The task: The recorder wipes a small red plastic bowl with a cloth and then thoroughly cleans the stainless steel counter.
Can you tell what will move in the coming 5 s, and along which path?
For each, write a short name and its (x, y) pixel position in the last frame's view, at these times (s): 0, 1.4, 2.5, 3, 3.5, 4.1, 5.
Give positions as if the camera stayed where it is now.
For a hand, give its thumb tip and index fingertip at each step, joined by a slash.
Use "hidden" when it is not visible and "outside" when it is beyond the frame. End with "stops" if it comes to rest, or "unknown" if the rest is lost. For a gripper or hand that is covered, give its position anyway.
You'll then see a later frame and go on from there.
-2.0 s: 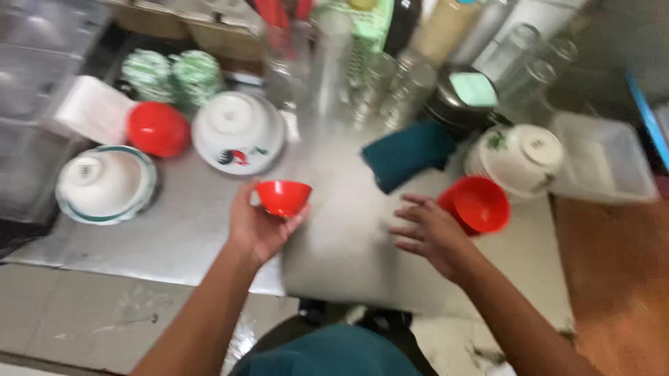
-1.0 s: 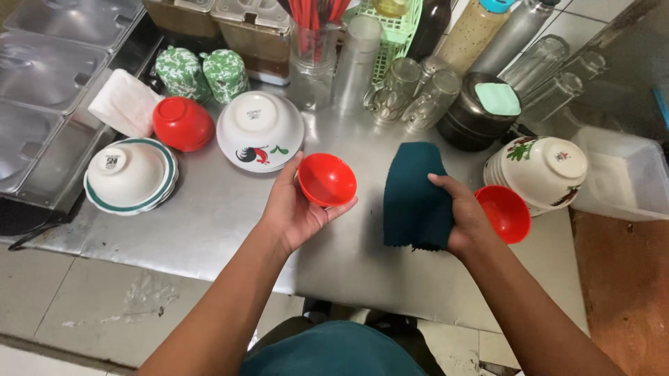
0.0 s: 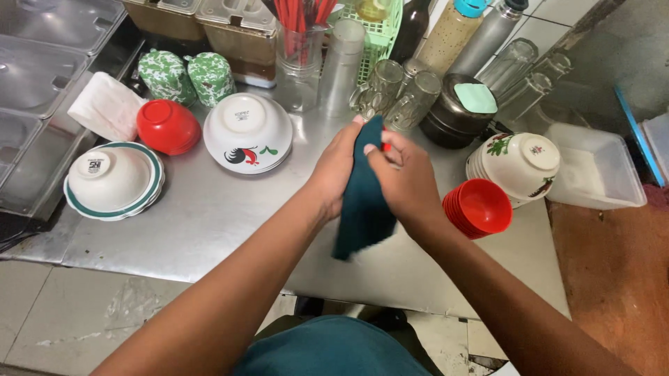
small red plastic bowl: (383, 148) (376, 169) (386, 132) (383, 145) (376, 163) (361, 165) (380, 144)
dark teal cloth: (365, 196) (385, 174) (382, 219) (399, 224) (397, 203) (402, 196) (377, 233)
left hand: (356, 118)/(376, 128) (370, 137)/(377, 150) (369, 113)/(379, 134) (369, 123)/(379, 141) (377, 142)/(379, 156) (376, 141)/(384, 160) (365, 129)/(372, 146)
right hand: (368, 149)/(363, 140) (378, 182)/(375, 164) (373, 163)/(371, 172) (371, 187)/(374, 173) (372, 201)/(382, 182) (382, 176)/(389, 164) (368, 179)/(356, 172)

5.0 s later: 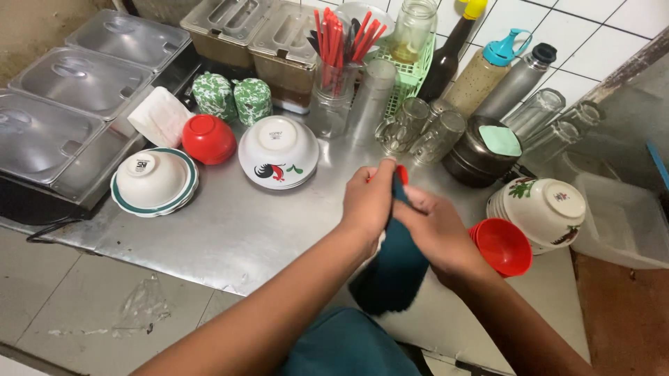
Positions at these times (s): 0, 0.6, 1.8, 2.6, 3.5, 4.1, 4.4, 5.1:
small red plastic bowl: (401, 175) (387, 183) (396, 202) (379, 176) (388, 168) (379, 162) (379, 163) (378, 155)
dark teal cloth: (392, 256) (417, 207) (414, 203) (421, 219) (419, 196) (409, 186) (412, 190) (414, 192)
left hand: (389, 160)/(394, 177) (404, 160)/(400, 178) (390, 161)/(396, 182) (358, 148)/(375, 157) (386, 160)/(399, 161) (370, 148)/(388, 147) (363, 147)/(383, 136) (349, 140)/(376, 129)
right hand: (388, 205)/(376, 198) (404, 192)/(407, 181) (400, 199)/(406, 179) (420, 174)/(415, 163) (416, 147)/(408, 157) (412, 135)/(400, 147) (413, 142)/(399, 143) (413, 150)/(410, 146)

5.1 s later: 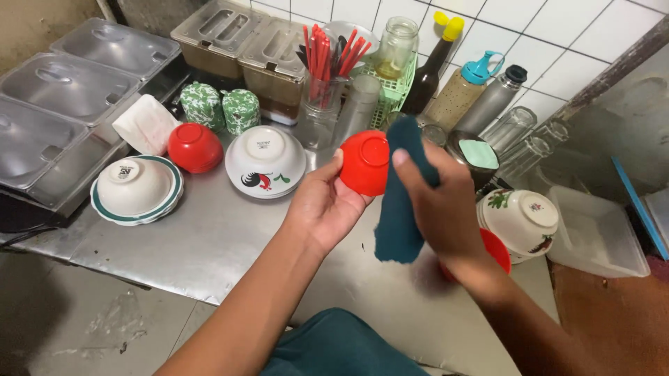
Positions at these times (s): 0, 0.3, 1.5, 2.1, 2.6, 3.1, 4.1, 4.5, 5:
small red plastic bowl: (366, 163) (360, 168) (369, 158) (381, 141) (381, 160) (373, 167) (364, 161) (353, 158) (348, 170)
dark teal cloth: (400, 196) (407, 194) (409, 203) (413, 193) (418, 204) (412, 192) (403, 186) (417, 217) (423, 201)
left hand: (338, 148)/(364, 138) (340, 151)/(360, 145) (360, 144)/(376, 147) (350, 123)/(371, 118) (345, 151)/(357, 134) (390, 193)/(379, 155) (379, 177)/(366, 151) (369, 171)/(352, 149) (360, 158)/(355, 151)
right hand: (399, 156)/(396, 153) (393, 183)/(386, 150) (402, 161)/(398, 152) (431, 136)/(409, 136) (417, 149)/(413, 156) (406, 145)/(399, 137) (413, 155)/(406, 142) (416, 163)/(404, 168) (429, 155)/(432, 152)

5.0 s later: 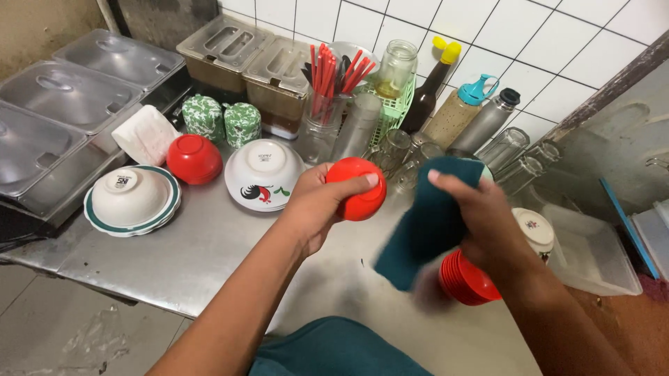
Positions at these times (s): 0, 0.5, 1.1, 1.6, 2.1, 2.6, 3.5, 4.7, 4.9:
small red plastic bowl: (355, 189) (346, 200) (363, 185) (380, 169) (373, 183) hidden hidden hidden hidden
dark teal cloth: (429, 222) (376, 208) (372, 204) (403, 216) (394, 216) (365, 238) (400, 284) (309, 253) (335, 255)
left hand: (368, 178)/(362, 170) (347, 172)/(360, 166) (327, 132)/(381, 147) (418, 158)/(405, 210) (430, 206)/(422, 224) (354, 187)/(379, 201) (408, 220)/(413, 239) (315, 190)/(341, 222) (340, 192)/(361, 224)
right hand: (436, 178)/(438, 174) (396, 171)/(373, 186) (361, 181)/(373, 143) (404, 152)/(392, 155) (418, 161)/(397, 175) (380, 197)/(379, 173) (403, 251)/(389, 240) (337, 213)/(317, 220) (363, 215)/(342, 221)

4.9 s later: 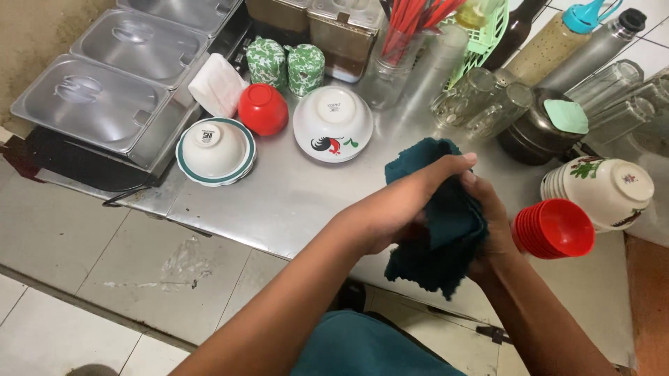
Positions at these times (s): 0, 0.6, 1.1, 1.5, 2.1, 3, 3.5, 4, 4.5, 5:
small red plastic bowl: hidden (450, 184) (446, 171) (440, 172) (425, 175) (446, 193) (435, 174) (438, 160) (445, 157) (449, 168)
dark teal cloth: (439, 217) (480, 209) (475, 209) (464, 190) (455, 184) (467, 215) (457, 206) (462, 190) (451, 180) (455, 198)
left hand: (466, 158)/(472, 188) (525, 170)/(504, 204) (527, 164)/(499, 196) (525, 196)/(467, 199) (518, 220)/(457, 212) (458, 145)/(436, 171) (419, 186)/(434, 184) (415, 152)/(454, 148) (375, 136)/(443, 120) (422, 127)/(485, 132)
right hand: (469, 176)/(437, 179) (498, 160)/(466, 169) (505, 160)/(464, 165) (485, 156)/(444, 164) (470, 160)/(440, 155) (478, 175)/(452, 168) (480, 148)/(459, 147) (481, 121)/(462, 128) (512, 124)/(499, 118) (468, 148)/(460, 136)

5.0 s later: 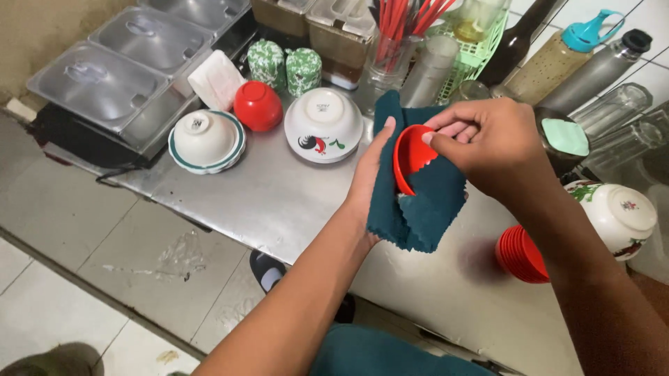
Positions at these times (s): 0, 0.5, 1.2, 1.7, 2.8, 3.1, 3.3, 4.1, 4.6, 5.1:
small red plastic bowl: (415, 158) (413, 153) (424, 156) (409, 146) (423, 168) (419, 186) (414, 179) (405, 173) (406, 167) (411, 176)
dark teal cloth: (418, 188) (411, 188) (404, 180) (401, 182) (407, 193) (406, 208) (400, 201) (395, 191) (389, 191) (398, 204)
left hand: (387, 112)/(453, 124) (376, 110)/(427, 118) (405, 114)/(449, 133) (383, 105)/(423, 133) (400, 130)/(440, 153) (398, 143)/(432, 161) (401, 137)/(425, 160) (396, 138)/(408, 161) (385, 136)/(413, 158) (400, 147)/(414, 170)
right hand: (434, 138)/(429, 126) (436, 166)/(445, 111) (415, 192)/(426, 141) (414, 199)/(438, 171) (415, 200)/(430, 147) (410, 220)/(424, 153) (405, 214)/(423, 152) (403, 218)/(399, 223) (407, 218)/(397, 199) (412, 183)/(391, 190)

